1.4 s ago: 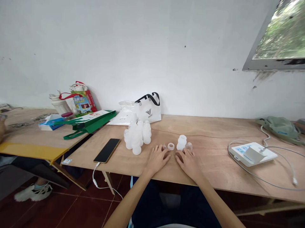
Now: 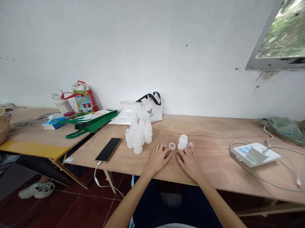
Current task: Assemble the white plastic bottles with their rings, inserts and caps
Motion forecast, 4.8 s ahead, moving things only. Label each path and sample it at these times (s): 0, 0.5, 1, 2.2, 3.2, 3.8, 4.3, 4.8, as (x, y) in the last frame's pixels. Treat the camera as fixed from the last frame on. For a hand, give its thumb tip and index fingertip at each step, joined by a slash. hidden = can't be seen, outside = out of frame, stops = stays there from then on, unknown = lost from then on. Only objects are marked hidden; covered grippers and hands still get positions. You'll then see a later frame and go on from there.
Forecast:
white plastic screw ring: (172, 146) (172, 146) (172, 146) (176, 149) (173, 153) stops
translucent nozzle insert: (165, 146) (165, 146) (165, 146) (172, 152) (173, 155) (174, 157) (174, 157) (173, 154)
left hand: (171, 155)/(172, 151) (171, 155)/(170, 151) (170, 155)/(168, 152) (171, 151)/(172, 153) (172, 152)/(169, 157) (172, 154)/(169, 159) stops
right hand: (178, 156)/(178, 155) (178, 156)/(178, 155) (176, 158)/(172, 154) (179, 148)/(178, 150) (174, 151)/(173, 152) stops

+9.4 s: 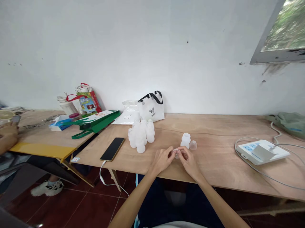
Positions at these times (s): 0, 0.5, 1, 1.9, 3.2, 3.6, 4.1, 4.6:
white plastic bottle: (186, 140) (186, 140) (186, 140) (185, 143) (182, 149) (181, 152) stops
white plastic screw ring: (176, 153) (176, 152) (175, 148) (170, 148) (170, 143) stops
translucent nozzle insert: (176, 155) (176, 153) (173, 144) (169, 146) (167, 142) stops
left hand: (175, 152)/(172, 158) (176, 152)/(171, 157) (172, 147)/(173, 153) (172, 151)/(170, 146) (172, 146)/(170, 142) (172, 146)/(169, 140) (170, 145)/(166, 138) (172, 146)/(166, 137)
right hand: (177, 151)/(176, 153) (177, 151)/(176, 151) (178, 151)/(175, 145) (184, 147)/(189, 141) (182, 153)/(182, 145) (181, 153)/(181, 152) stops

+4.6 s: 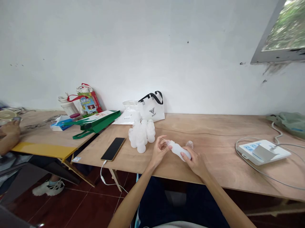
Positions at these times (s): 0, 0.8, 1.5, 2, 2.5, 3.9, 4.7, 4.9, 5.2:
white plastic bottle: (181, 151) (181, 152) (183, 147) (183, 146) (184, 148) (174, 152) (157, 144) (154, 142) (151, 140)
white plastic screw ring: (171, 144) (172, 143) (175, 139) (176, 137) (174, 140) hidden hidden hidden hidden
translucent nozzle insert: (168, 142) (169, 141) (173, 136) (174, 134) (170, 137) hidden hidden hidden hidden
clear plastic cap: (190, 144) (190, 144) (190, 144) (174, 146) (161, 147) (165, 144) hidden hidden hidden
left hand: (172, 146)/(167, 137) (173, 146)/(169, 138) (170, 145)/(168, 138) (176, 153)/(176, 148) (158, 137)/(159, 144) (168, 142)/(166, 143) (158, 140)/(157, 135) (153, 137)/(151, 132) (149, 135)/(148, 130)
right hand: (182, 152)/(181, 152) (184, 149)/(183, 155) (181, 151)/(183, 148) (183, 149)/(183, 148) (182, 151)/(185, 146) (175, 160)/(174, 151) (176, 160)/(172, 155) stops

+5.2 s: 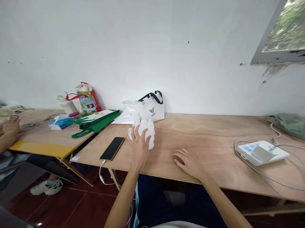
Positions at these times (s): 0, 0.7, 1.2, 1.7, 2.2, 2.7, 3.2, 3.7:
left hand: (149, 135)/(148, 130) (172, 149)/(172, 141) (177, 157)/(173, 146) stops
right hand: (175, 160)/(171, 156) (180, 154)/(180, 147) (178, 157)/(179, 146) stops

